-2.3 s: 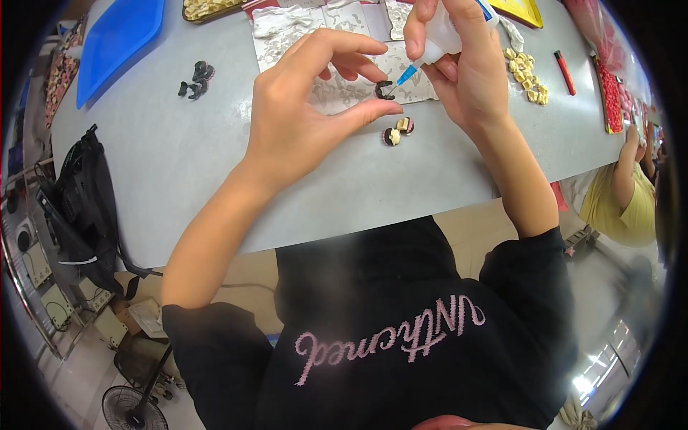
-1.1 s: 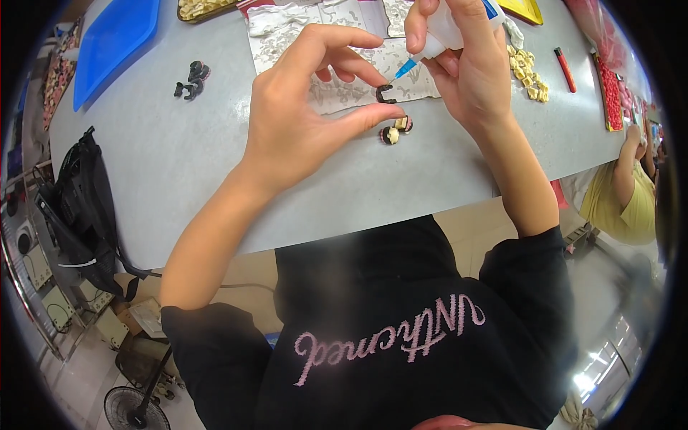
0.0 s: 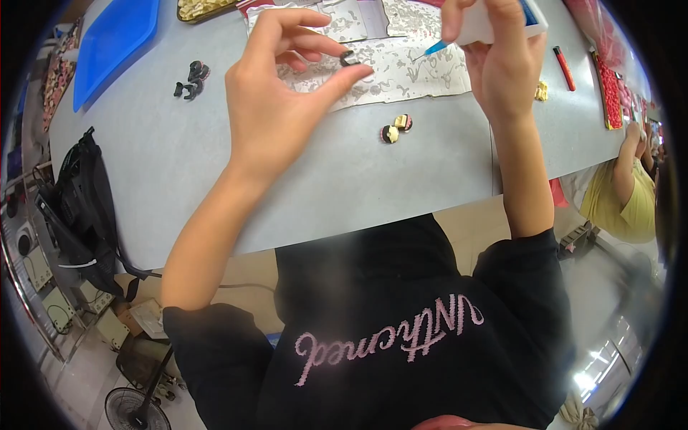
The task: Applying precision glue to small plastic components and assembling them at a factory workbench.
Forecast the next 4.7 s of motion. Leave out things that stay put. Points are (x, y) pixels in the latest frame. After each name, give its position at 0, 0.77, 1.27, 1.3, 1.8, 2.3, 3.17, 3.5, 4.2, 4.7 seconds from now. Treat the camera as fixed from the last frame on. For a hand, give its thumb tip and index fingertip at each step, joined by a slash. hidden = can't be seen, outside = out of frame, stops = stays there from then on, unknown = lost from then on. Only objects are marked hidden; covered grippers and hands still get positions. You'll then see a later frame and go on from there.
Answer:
white glue bottle with blue nozzle: (486, 24) (454, 25) (475, 17) (473, 15) (489, 8) (474, 3) (463, 3) (469, 10) (531, 42) (454, 42)
left hand: (361, 78)/(329, 24) (355, 72)/(324, 26) (358, 73)/(325, 25) (358, 74)/(324, 26) (362, 72)/(331, 25) (364, 67)/(334, 25) (368, 68)/(340, 21) (370, 73)/(341, 27) (353, 74)/(322, 28) (345, 66)/(320, 23)
right hand: outside outside/(413, 22) outside/(465, 9) outside/(454, 5) outside outside outside outside (504, 34)/(499, 8) (492, 72)/(501, 43)

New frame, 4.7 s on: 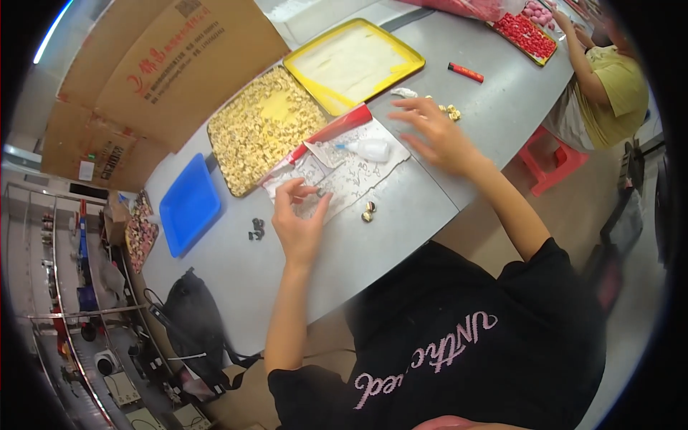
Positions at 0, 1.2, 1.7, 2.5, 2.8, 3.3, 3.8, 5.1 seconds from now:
black C-shaped plastic piece: (320, 192) (302, 189) (299, 196) (305, 201) (307, 200) (312, 201) (333, 226) (344, 210)
small cream plastic piece: hidden (310, 141) (306, 172) (307, 195) (309, 197) (314, 199) (334, 223) (346, 207)
left hand: (328, 196)/(303, 181) (314, 191)/(283, 185) (311, 197)/(279, 196) (317, 202)/(286, 203) (316, 201)/(291, 202) (320, 203)/(294, 202) (345, 223)/(304, 232) (351, 213)/(324, 195)
right hand: (406, 140)/(393, 122) (322, 133)/(315, 127) (315, 175)/(307, 168) (314, 195)/(310, 190) (314, 198)/(310, 184) (315, 199)/(313, 172) (340, 228)/(322, 188) (354, 145)/(363, 122)

